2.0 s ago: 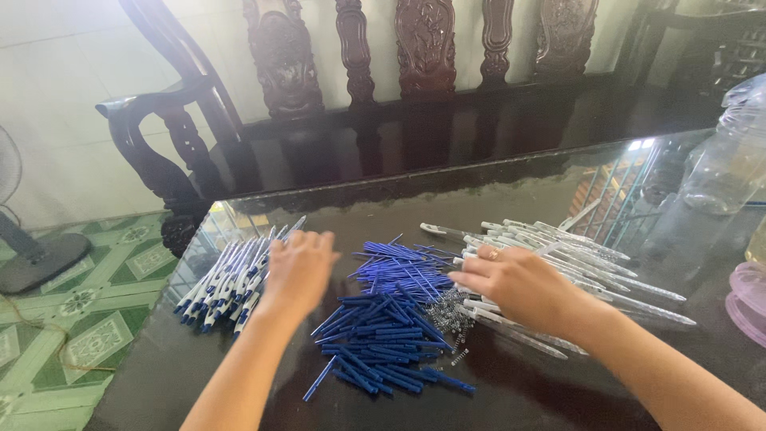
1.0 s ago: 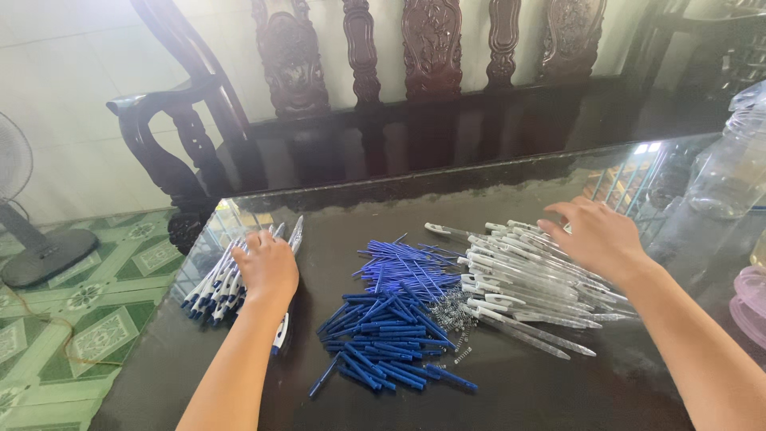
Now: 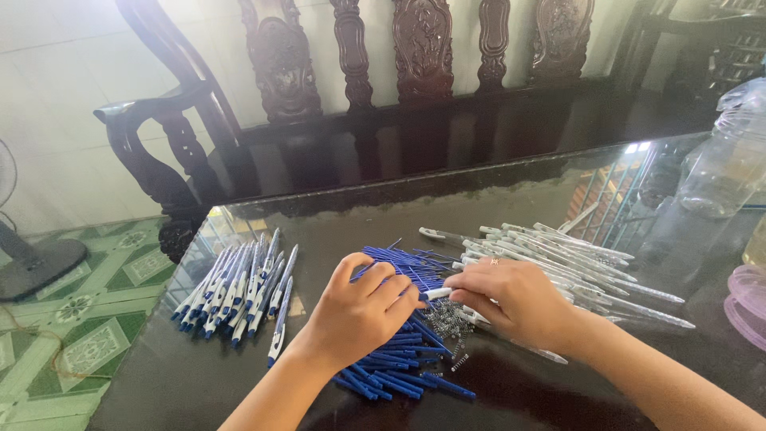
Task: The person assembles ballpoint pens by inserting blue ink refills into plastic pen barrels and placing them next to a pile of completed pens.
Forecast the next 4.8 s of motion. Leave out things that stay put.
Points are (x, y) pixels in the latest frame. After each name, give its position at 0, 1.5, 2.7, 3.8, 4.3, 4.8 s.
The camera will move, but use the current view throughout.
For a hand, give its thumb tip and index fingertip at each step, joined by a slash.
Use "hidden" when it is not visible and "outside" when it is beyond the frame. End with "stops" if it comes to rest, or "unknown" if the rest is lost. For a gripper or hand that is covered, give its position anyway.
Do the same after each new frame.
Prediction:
white and blue ballpoint pen: (281, 320) (281, 320) (293, 290) (437, 299) hidden hidden
left hand: (427, 294)/(407, 292) (404, 289)/(406, 286) (283, 305)/(277, 297) (425, 308)/(408, 309) (362, 305)/(358, 310) (430, 305)/(421, 304)
right hand: (454, 297)/(448, 288) (475, 284)/(444, 279) (529, 237)/(519, 226) (448, 308)/(453, 301) (486, 282)/(444, 277) (460, 309)/(424, 304)

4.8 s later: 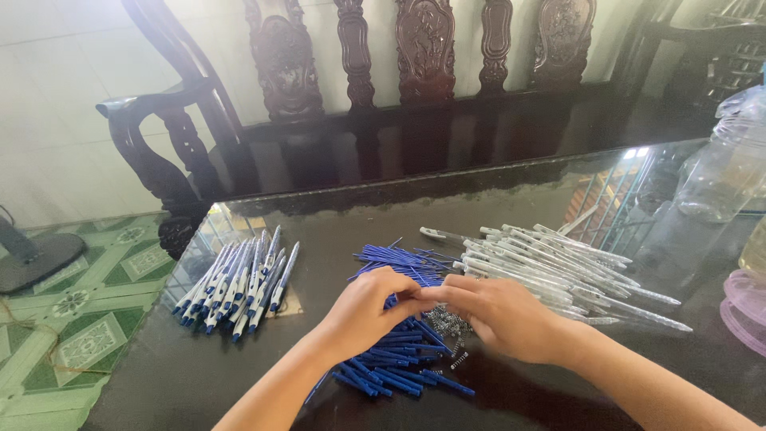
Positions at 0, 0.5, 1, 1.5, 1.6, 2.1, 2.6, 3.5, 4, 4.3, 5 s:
white and blue ballpoint pen: (285, 278) (285, 278) (285, 278) (300, 263) (313, 263) (367, 281) (437, 303) hidden hidden hidden hidden
left hand: (431, 305)/(422, 304) (372, 267)/(373, 261) (290, 287)/(275, 267) (290, 280)/(289, 274) (296, 271)/(297, 268) (425, 301)/(435, 285) (427, 306)/(391, 322) (397, 315)/(394, 292) (381, 276)/(382, 279) (350, 273)/(345, 257) (252, 280)/(257, 281)
right hand: (461, 309)/(425, 304) (492, 288)/(461, 288) (521, 239)/(509, 225) (514, 233)/(515, 217) (506, 234)/(502, 212) (459, 303)/(433, 275) (445, 305)/(443, 292) (481, 294)/(441, 291) (490, 281)/(450, 277) (491, 284)/(460, 284) (517, 242)/(504, 232)

